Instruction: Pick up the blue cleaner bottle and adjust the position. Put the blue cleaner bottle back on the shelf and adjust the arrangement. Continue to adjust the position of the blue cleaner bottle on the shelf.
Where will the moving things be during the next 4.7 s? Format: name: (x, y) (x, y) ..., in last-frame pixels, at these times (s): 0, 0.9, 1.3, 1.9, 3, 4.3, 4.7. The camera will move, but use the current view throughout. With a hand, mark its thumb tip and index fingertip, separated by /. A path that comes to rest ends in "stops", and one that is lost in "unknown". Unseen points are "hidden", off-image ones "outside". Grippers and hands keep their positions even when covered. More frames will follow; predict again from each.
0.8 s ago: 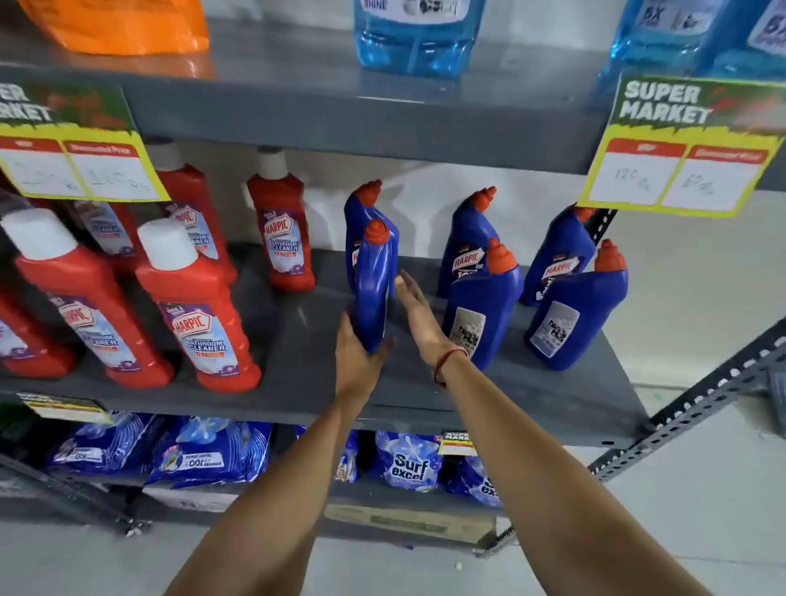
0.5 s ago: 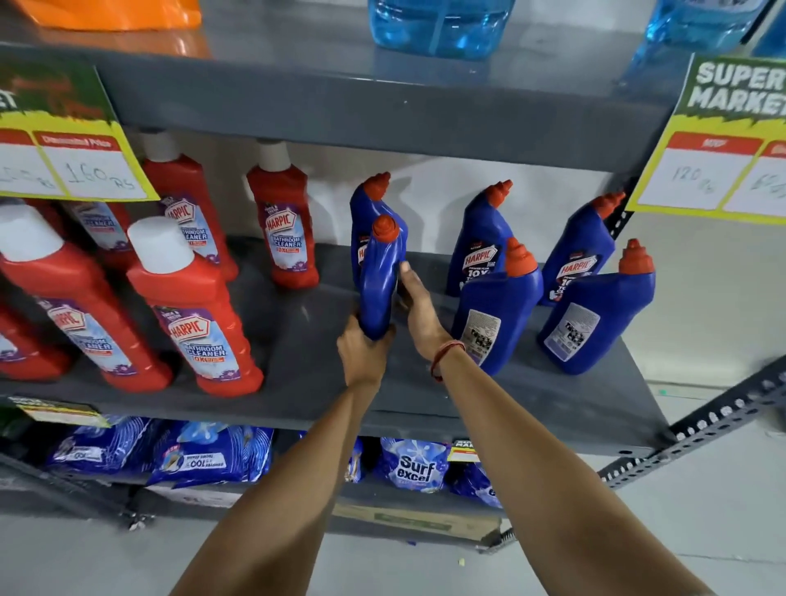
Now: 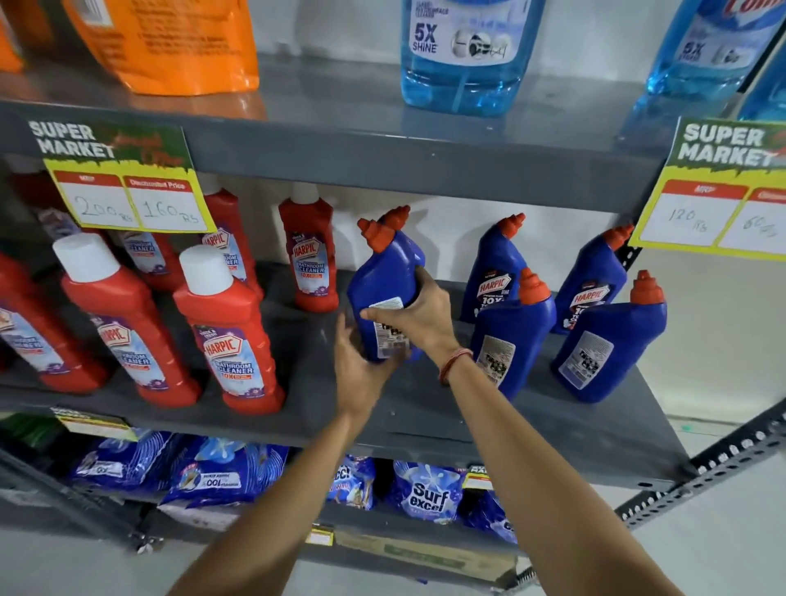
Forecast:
blue Harpic bottle with red cap: (384, 299) (387, 317) stops
blue Harpic bottle with red cap: (610, 342) (610, 342) (610, 342) (610, 342) (610, 342) (619, 336) (632, 313)
left hand: (412, 350)/(369, 309) (386, 372)/(381, 337) (381, 367)/(377, 336) (492, 406)/(472, 352) (503, 393)/(508, 359) (601, 426)/(567, 368) (630, 378)/(617, 340)
right hand: (362, 311)/(396, 276) (366, 330)/(394, 296) (383, 332)/(408, 299) (492, 354)/(535, 327) (520, 345)/(534, 323) (599, 343)/(619, 343) (619, 339)/(659, 310)

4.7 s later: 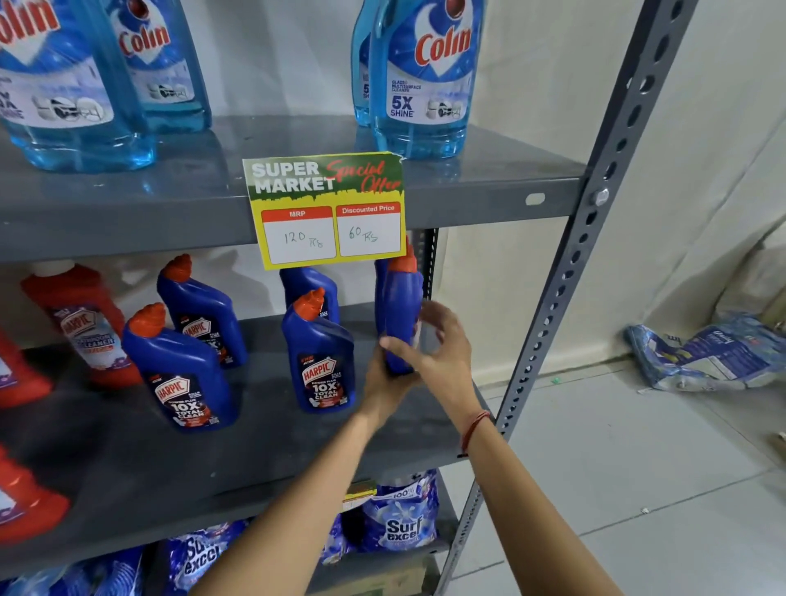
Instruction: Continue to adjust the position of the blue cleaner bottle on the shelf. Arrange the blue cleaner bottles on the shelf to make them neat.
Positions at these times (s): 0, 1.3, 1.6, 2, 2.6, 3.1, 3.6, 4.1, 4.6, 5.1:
blue Harpic bottle with red cap: (319, 356) (319, 356) (319, 356) (319, 356) (319, 356) (319, 356) (322, 389) (324, 398) (318, 405) (318, 405)
blue Harpic bottle with red cap: (399, 311) (425, 347) (435, 373) (436, 380) stops
left hand: (421, 367)/(408, 335) (415, 403)/(395, 387) (425, 434)/(409, 421) (425, 441)/(410, 426) (330, 425)/(324, 404) (324, 417)/(303, 385) (312, 448)/(294, 425) (312, 460)/(296, 436) (264, 449)/(255, 430) (150, 426)/(147, 403)
right hand: (383, 339)/(417, 303) (441, 366)/(439, 363) (452, 397)/(448, 391) (453, 407)/(450, 398) (385, 457)/(388, 434) (330, 400)/(351, 356) (341, 434)/(353, 404) (341, 444)/(352, 413) (325, 463)/(323, 450) (200, 409)/(228, 378)

